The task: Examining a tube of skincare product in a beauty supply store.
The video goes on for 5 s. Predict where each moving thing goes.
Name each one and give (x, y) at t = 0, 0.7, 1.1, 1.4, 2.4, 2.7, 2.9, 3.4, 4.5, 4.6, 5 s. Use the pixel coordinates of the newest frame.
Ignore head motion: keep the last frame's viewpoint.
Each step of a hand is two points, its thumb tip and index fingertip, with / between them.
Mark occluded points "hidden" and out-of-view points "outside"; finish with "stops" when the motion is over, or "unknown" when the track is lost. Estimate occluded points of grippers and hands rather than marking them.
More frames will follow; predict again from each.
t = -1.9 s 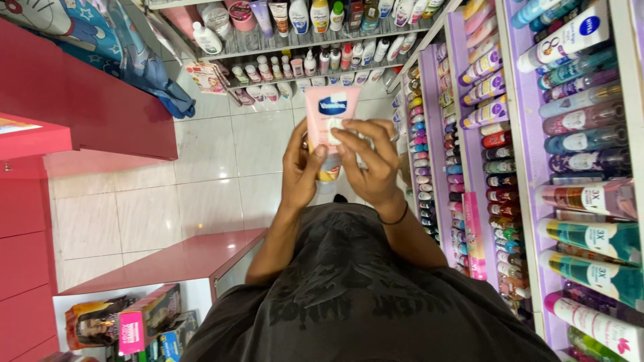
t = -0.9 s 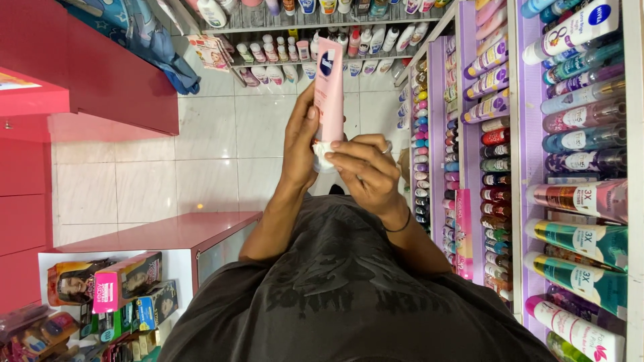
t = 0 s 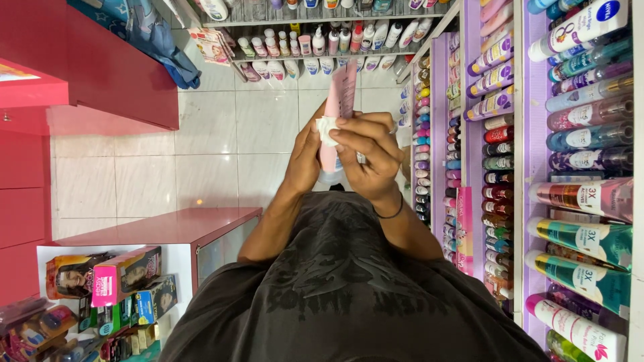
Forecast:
pink Vaseline lotion tube: (335, 116) (339, 142) (336, 140) (337, 140) (338, 151) (338, 152) (335, 143) (331, 157) (280, 133) (278, 133) (259, 133)
crumpled white tissue: (327, 130) (349, 101) (355, 98) (329, 117) (373, 114) (335, 125) (322, 148) (340, 121) (287, 82) (274, 85) (251, 87)
left hand: (315, 128)/(333, 99) (333, 147)/(343, 113) (325, 145)/(332, 105) (327, 149)/(335, 112) (324, 157)/(337, 118) (330, 157)/(340, 122) (317, 156)/(326, 120) (316, 163)/(329, 128) (269, 136)/(286, 107) (265, 133)/(280, 105) (246, 134)/(263, 106)
right hand: (335, 137)/(328, 131) (358, 109)/(349, 97) (361, 108)/(353, 96) (334, 130)/(327, 119) (371, 121)/(366, 109) (343, 135)/(334, 127) (330, 155)/(320, 149) (346, 129)/(336, 120) (289, 91)/(284, 83) (273, 91)/(268, 83) (253, 94)/(245, 86)

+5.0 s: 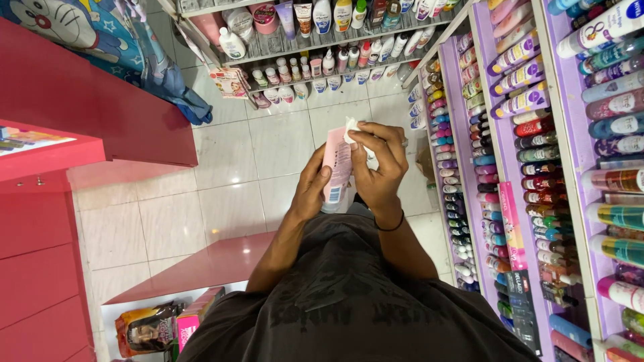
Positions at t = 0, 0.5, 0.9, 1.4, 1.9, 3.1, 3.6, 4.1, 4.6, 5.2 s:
pink Vaseline lotion tube: (338, 168) (333, 172) (345, 183) (386, 193) (457, 214) (459, 238) (447, 279) (445, 309) (448, 326) (443, 358)
crumpled white tissue: (352, 133) (351, 143) (365, 153) (417, 169) (489, 207) (510, 260) (478, 314) (471, 348) (466, 359) outside
left hand: (328, 171)/(336, 142) (325, 174)/(335, 146) (340, 182)/(354, 158) (385, 195)/(401, 172) (460, 218)/(479, 199) (465, 237)/(484, 242) (453, 282)/(468, 297) (456, 312)/(463, 325) (459, 332)/(466, 342) outside
right hand: (354, 139)/(347, 133) (350, 149)/(346, 142) (364, 160)/(362, 154) (416, 175)/(414, 169) (484, 213)/(484, 208) (507, 252)/(517, 251) (477, 308)/(487, 311) (470, 342)/(482, 348) (466, 352)/(476, 358) outside

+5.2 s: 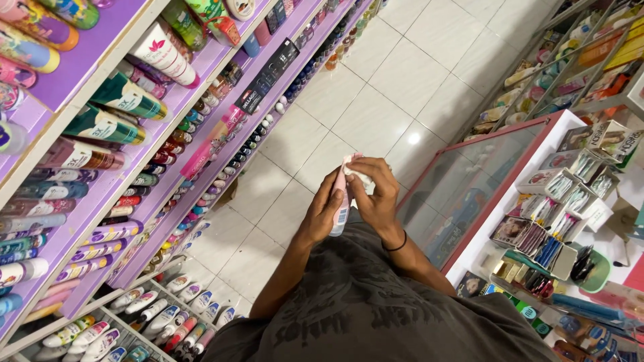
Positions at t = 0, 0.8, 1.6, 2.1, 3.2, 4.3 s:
pink Vaseline lotion tube: (341, 196) (373, 165) (395, 151) (384, 151) (270, 210) (211, 295)
crumpled white tissue: (353, 170) (393, 143) (421, 131) (417, 118) (260, 177) (194, 285)
left hand: (341, 191)/(346, 165) (371, 160)/(378, 138) (394, 147)/(400, 127) (380, 142)/(391, 124) (262, 217)/(263, 188) (198, 301)/(200, 269)
right hand: (349, 173)/(347, 166) (385, 145)/(386, 132) (413, 128)/(415, 119) (406, 115)/(408, 107) (262, 182)/(257, 178) (190, 289)/(182, 287)

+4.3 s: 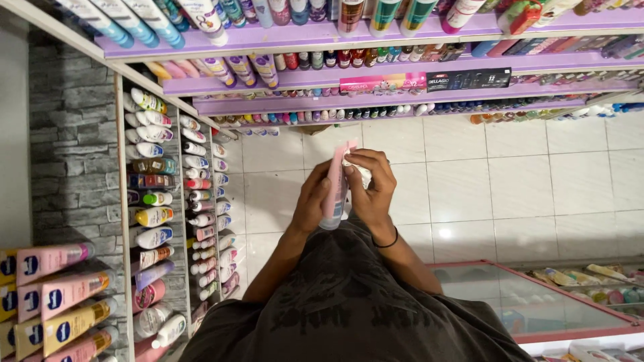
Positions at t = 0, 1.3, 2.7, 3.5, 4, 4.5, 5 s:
pink Vaseline lotion tube: (335, 185) (360, 159) (350, 195) (345, 253) (343, 221) (341, 171) (319, 172)
crumpled white tissue: (353, 166) (368, 140) (361, 178) (328, 241) (324, 204) (337, 142) (317, 162)
left hand: (330, 179)/(341, 159) (351, 158)/(346, 136) (340, 199)/(332, 178) (336, 262)/(319, 244) (334, 228)/(317, 213) (330, 172)/(324, 155) (311, 170)/(311, 158)
right hand: (347, 165)/(344, 158) (370, 143)/(363, 139) (342, 187)/(336, 185) (325, 248)/(318, 252) (317, 212)/(312, 215) (327, 150)/(320, 148) (319, 168)/(316, 165)

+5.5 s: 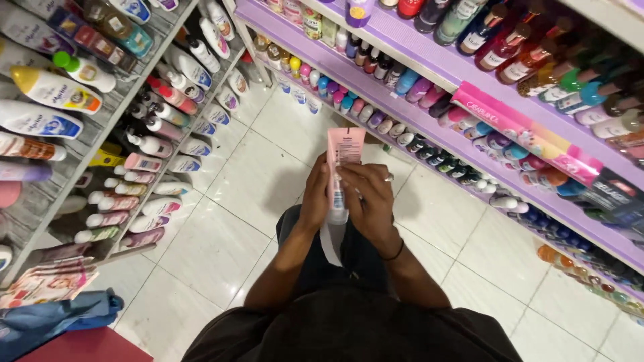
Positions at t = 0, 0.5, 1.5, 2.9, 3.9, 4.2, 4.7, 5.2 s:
pink Vaseline lotion tube: (340, 173) (329, 176) (322, 192) (320, 202) (330, 208) (337, 214) (347, 230) (348, 233)
crumpled white tissue: (339, 176) (333, 173) (321, 204) (328, 203) (341, 206) (342, 222) (354, 240) (355, 232)
left hand: (322, 165)/(338, 150) (315, 171)/(328, 156) (310, 189)/(322, 177) (305, 199)/(322, 184) (316, 202)/(334, 188) (323, 209)/(338, 194) (334, 227)/(348, 212) (337, 229)/(351, 216)
right hand: (343, 179)/(337, 170) (334, 178)/(332, 172) (319, 207)/(321, 204) (327, 208)/(328, 203) (339, 211)/(341, 206) (341, 228)/(342, 222) (352, 244)/(353, 239) (352, 237)/(355, 234)

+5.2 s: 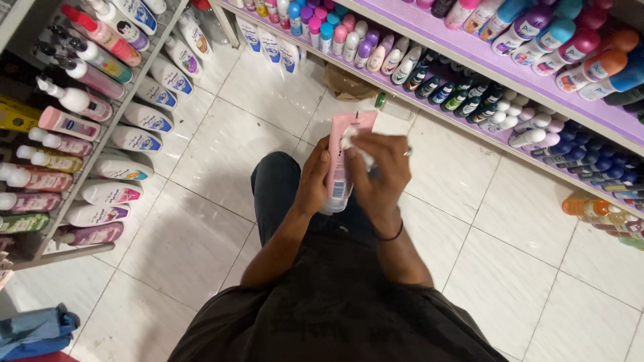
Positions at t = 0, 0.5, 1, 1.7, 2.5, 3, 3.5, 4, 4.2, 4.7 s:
pink Vaseline lotion tube: (341, 161) (338, 160) (336, 164) (327, 155) (320, 127) (326, 122) (324, 117) (316, 121) (324, 119) (330, 122)
crumpled white tissue: (351, 140) (348, 138) (337, 129) (361, 119) (336, 169) (337, 170) (331, 170) (322, 174) (324, 168) (327, 163)
left hand: (325, 154)/(344, 138) (322, 152)/(341, 134) (323, 156)/(343, 135) (309, 154)/(331, 126) (291, 126)/(307, 102) (304, 119)/(325, 95) (311, 121)/(313, 84) (298, 119)/(306, 87) (312, 123)/(316, 88) (322, 132)/(319, 93)
right hand: (348, 148)/(351, 143) (344, 144)/(347, 141) (337, 136)/(337, 130) (360, 130)/(360, 120) (338, 173)/(335, 166) (337, 176)/(336, 168) (328, 179)/(331, 170) (323, 183)/(322, 176) (323, 175)/(325, 168) (331, 170)/(326, 163)

